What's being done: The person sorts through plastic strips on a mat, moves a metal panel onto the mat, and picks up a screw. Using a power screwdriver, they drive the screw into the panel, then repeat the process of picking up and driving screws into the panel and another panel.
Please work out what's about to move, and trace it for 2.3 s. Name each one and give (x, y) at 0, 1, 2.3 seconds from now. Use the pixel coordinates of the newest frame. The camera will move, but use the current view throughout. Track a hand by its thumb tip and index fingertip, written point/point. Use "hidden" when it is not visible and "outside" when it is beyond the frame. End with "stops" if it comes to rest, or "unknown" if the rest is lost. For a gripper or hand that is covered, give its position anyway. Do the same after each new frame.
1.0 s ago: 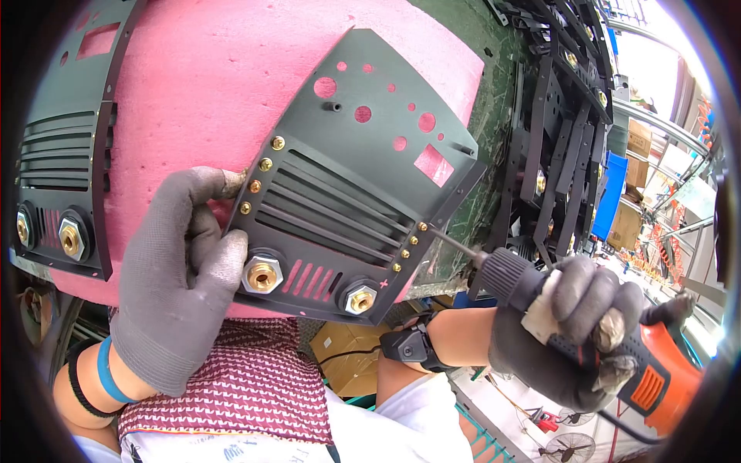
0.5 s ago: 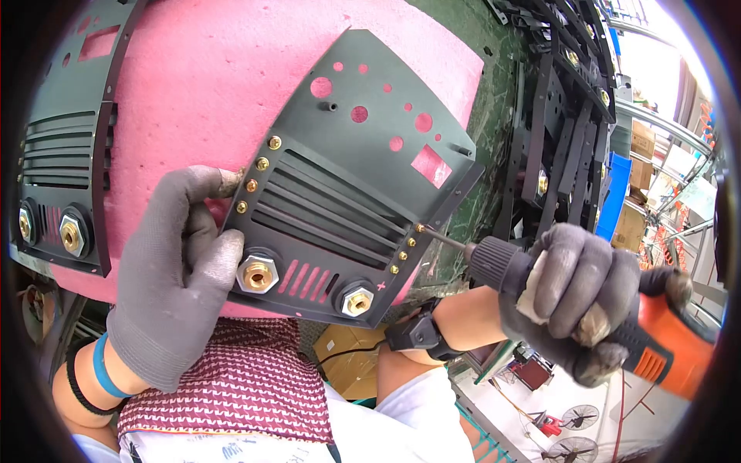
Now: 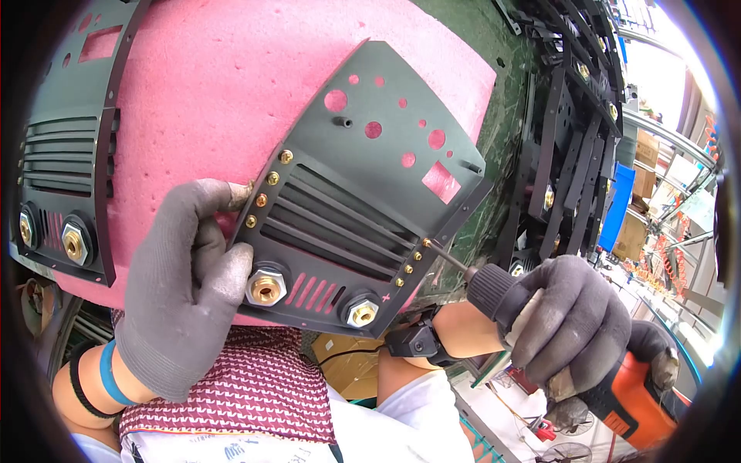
orange and black power screwdriver: (567, 353) (581, 363) (625, 402)
left hand: (228, 259)/(236, 198) (231, 257)/(236, 198) (244, 256)/(245, 199)
right hand: (570, 409)/(674, 347) (551, 426)/(613, 410) (631, 407)/(642, 375)

